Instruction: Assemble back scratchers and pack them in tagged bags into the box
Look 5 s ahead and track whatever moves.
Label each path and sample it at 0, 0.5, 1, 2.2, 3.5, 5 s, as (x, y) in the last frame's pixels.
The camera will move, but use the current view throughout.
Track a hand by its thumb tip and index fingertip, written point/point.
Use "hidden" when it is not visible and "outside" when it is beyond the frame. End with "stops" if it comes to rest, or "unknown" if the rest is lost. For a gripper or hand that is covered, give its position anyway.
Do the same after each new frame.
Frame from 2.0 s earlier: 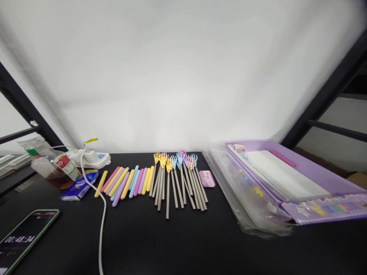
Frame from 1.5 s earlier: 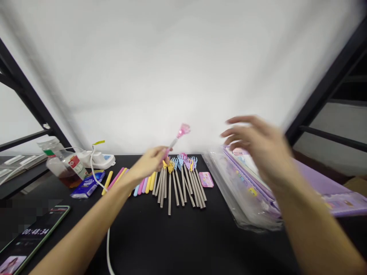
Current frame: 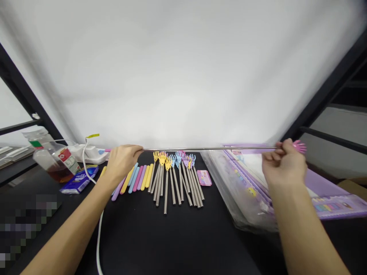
pink telescopic back scratcher: (204, 149) (204, 152) (190, 151) (183, 160) (200, 155) (174, 164)
left hand: (145, 152)/(147, 152) (154, 152)/(155, 153) (168, 153)/(170, 150) (184, 162)/(182, 160) (180, 158)/(179, 160) (172, 167)/(174, 163)
right hand: (270, 143)/(272, 146) (287, 146)/(285, 147) (255, 139)/(254, 144) (204, 150)/(213, 158) (253, 135)/(248, 148) (229, 168)/(225, 162)

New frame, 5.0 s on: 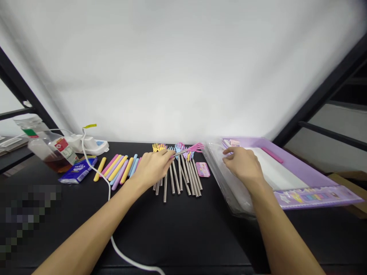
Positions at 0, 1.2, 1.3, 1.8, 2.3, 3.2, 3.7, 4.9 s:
pink telescopic back scratcher: (174, 155) (185, 152) (186, 154) (192, 162) (193, 167) (192, 158) (198, 158) (177, 157)
left hand: (172, 158)/(173, 154) (165, 145)/(156, 131) (165, 144)/(156, 132) (157, 137)/(156, 132) (161, 142)/(151, 128) (165, 143)/(163, 138) (162, 140)/(161, 138) (176, 150)/(175, 144)
right hand: (227, 160)/(224, 154) (193, 158)/(189, 158) (193, 159)/(190, 158) (198, 165)/(197, 165) (201, 168)/(199, 169) (199, 161)/(199, 161) (205, 156)/(205, 163) (184, 160)/(197, 165)

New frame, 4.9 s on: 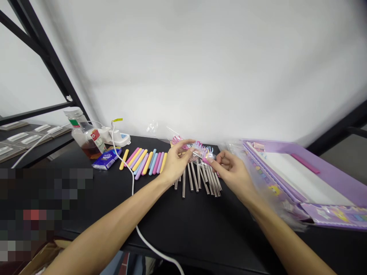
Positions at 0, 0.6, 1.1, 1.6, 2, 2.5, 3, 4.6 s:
pink telescopic back scratcher: (198, 154) (189, 155) (190, 143) (187, 142) (187, 140) (188, 141) (189, 163) (198, 208)
clear plastic bag: (171, 137) (168, 136) (184, 135) (182, 135) (187, 137) (183, 133) (187, 158) (204, 212)
left hand: (198, 147)/(196, 142) (190, 141)/(188, 136) (207, 157)/(214, 155) (207, 154)/(210, 151) (205, 154)/(207, 148) (205, 159)/(198, 141) (186, 140)/(178, 128) (205, 174)/(200, 139)
right hand: (206, 158)/(219, 165) (208, 182)/(203, 169) (205, 171)/(221, 159) (206, 167)/(212, 167) (210, 163)/(216, 162) (207, 166)/(210, 167) (203, 189)/(202, 171) (218, 164)/(223, 162)

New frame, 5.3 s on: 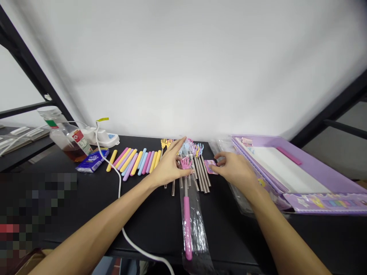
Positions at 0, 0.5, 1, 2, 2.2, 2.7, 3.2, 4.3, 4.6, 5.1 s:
pink telescopic back scratcher: (186, 206) (186, 206) (186, 207) (185, 212) (185, 212) (184, 214) (184, 214) (184, 212) stops
pink and purple tag card: (210, 166) (212, 165) (213, 164) (197, 144) (195, 139) (195, 145) (194, 146) (193, 146) (193, 145) (190, 147)
left hand: (194, 171)/(189, 137) (194, 172)/(190, 144) (195, 174)/(190, 141) (197, 178)/(188, 136) (199, 179)/(186, 134) (200, 182)/(189, 135) (200, 183)/(189, 135) (200, 179)/(187, 134) (199, 179)/(186, 134) (198, 176)/(184, 132)
right hand: (211, 165)/(213, 160) (213, 165)/(214, 161) (213, 163)/(215, 159) (200, 142)/(201, 137) (200, 136)/(200, 133) (197, 137)/(198, 135) (195, 144)/(190, 138) (193, 152)/(196, 141) (194, 151)/(197, 141) (192, 149)/(195, 146)

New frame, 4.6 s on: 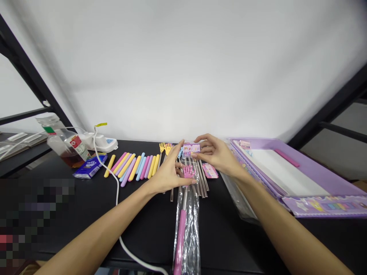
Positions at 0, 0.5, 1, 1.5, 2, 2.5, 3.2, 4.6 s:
pink telescopic back scratcher: (183, 218) (183, 216) (182, 214) (182, 210) (180, 204) (183, 202) (267, 147) hidden
clear plastic bag: (188, 215) (188, 216) (188, 215) (188, 213) (186, 209) (189, 205) (267, 146) hidden
pink and purple tag card: (191, 150) (188, 151) (186, 151) (186, 150) (182, 148) (182, 143) (248, 109) hidden
left hand: (198, 184)/(184, 138) (196, 181)/(182, 137) (194, 177)/(180, 136) (194, 174)/(178, 134) (192, 168)/(173, 136) (190, 165)/(174, 141) (230, 131)/(223, 132) (214, 177)/(215, 166)
right hand: (192, 155)/(195, 145) (190, 153)/(193, 150) (187, 150)/(189, 148) (186, 152)/(188, 145) (191, 145)/(192, 138) (190, 147)/(197, 140) (262, 145)/(263, 138) (255, 154)/(253, 154)

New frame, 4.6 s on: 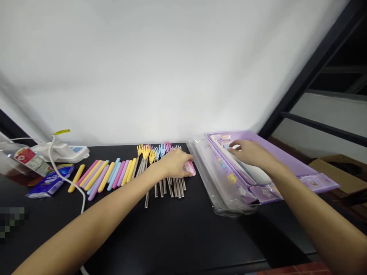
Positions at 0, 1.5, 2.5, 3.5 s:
stack of pink tag cards: (190, 168) hidden hidden (181, 165)
left hand: (192, 175)/(193, 164) (154, 172)/(159, 170) (128, 170)/(133, 162) (138, 165)/(145, 149)
right hand: (229, 148)/(228, 147) (171, 173)/(173, 167) (180, 175)/(178, 171) (182, 171)/(183, 164)

